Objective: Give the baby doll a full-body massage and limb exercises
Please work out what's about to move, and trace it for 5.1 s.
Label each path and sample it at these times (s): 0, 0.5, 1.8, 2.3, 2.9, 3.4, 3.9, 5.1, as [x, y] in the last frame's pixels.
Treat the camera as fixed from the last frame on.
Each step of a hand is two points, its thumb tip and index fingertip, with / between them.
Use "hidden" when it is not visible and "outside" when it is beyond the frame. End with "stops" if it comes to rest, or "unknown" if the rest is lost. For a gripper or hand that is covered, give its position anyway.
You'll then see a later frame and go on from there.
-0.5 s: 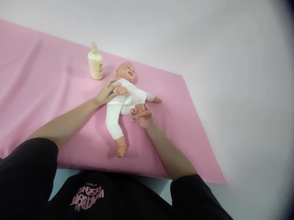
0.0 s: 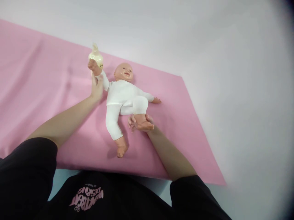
left hand: [100, 75]/[99, 69] [100, 73]/[99, 68] [113, 86]/[114, 79] unknown
right hand: [148, 115]/[136, 123] [149, 119]/[137, 127] [149, 109]/[139, 114] [144, 108]/[134, 115] [149, 116]/[137, 123] [145, 105]/[137, 112] [143, 138]/[132, 141] [140, 132]/[129, 136]

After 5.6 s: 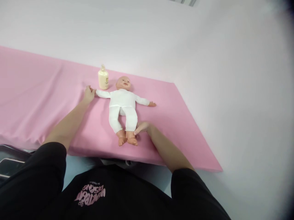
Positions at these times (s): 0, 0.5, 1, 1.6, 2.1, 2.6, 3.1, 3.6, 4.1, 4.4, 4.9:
left hand: [94, 89]/[92, 87] [100, 97]/[94, 90] [112, 115]/[114, 105] [112, 121]/[123, 119] [115, 126]/[126, 128] [111, 131]/[126, 133] [104, 133]/[113, 137] [100, 118]/[106, 126] [114, 106]/[117, 113] [108, 122]/[114, 128] [103, 128]/[109, 133]

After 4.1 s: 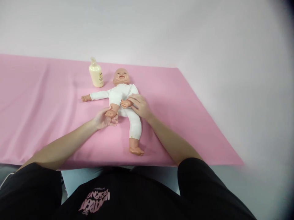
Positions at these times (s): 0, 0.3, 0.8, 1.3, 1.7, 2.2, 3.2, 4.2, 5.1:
left hand: [112, 106]/[117, 114] [107, 128]/[116, 133] [102, 136]/[110, 141] [111, 105]/[116, 115] [107, 133]/[115, 140] [103, 123]/[109, 134] [113, 135]/[120, 140] [115, 112]/[122, 122] unknown
right hand: [129, 106]/[127, 101] [140, 96]/[144, 87] [156, 92]/[163, 86] [133, 104]/[128, 100] [143, 96]/[147, 88] [150, 93]/[157, 84] [158, 90]/[166, 84] [133, 104]/[128, 102] [151, 90]/[157, 86]

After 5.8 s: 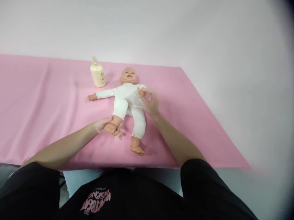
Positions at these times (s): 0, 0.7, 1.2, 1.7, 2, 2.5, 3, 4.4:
left hand: [115, 114]/[115, 129] [105, 114]/[114, 126] [113, 114]/[122, 123] [112, 141]/[118, 145] [110, 109]/[119, 122] [114, 118]/[122, 129] [112, 125]/[118, 133] [114, 124]/[120, 132]
right hand: [140, 96]/[142, 91] [143, 93]/[146, 88] [136, 100]/[133, 97] [167, 89]/[173, 89] [151, 89]/[156, 84] [144, 93]/[146, 86] [159, 90]/[165, 83] unknown

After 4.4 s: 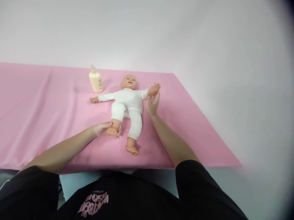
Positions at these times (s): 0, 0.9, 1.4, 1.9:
left hand: [111, 126]/[117, 135] [113, 141]/[122, 143] [115, 153]/[123, 149] [115, 117]/[123, 125]

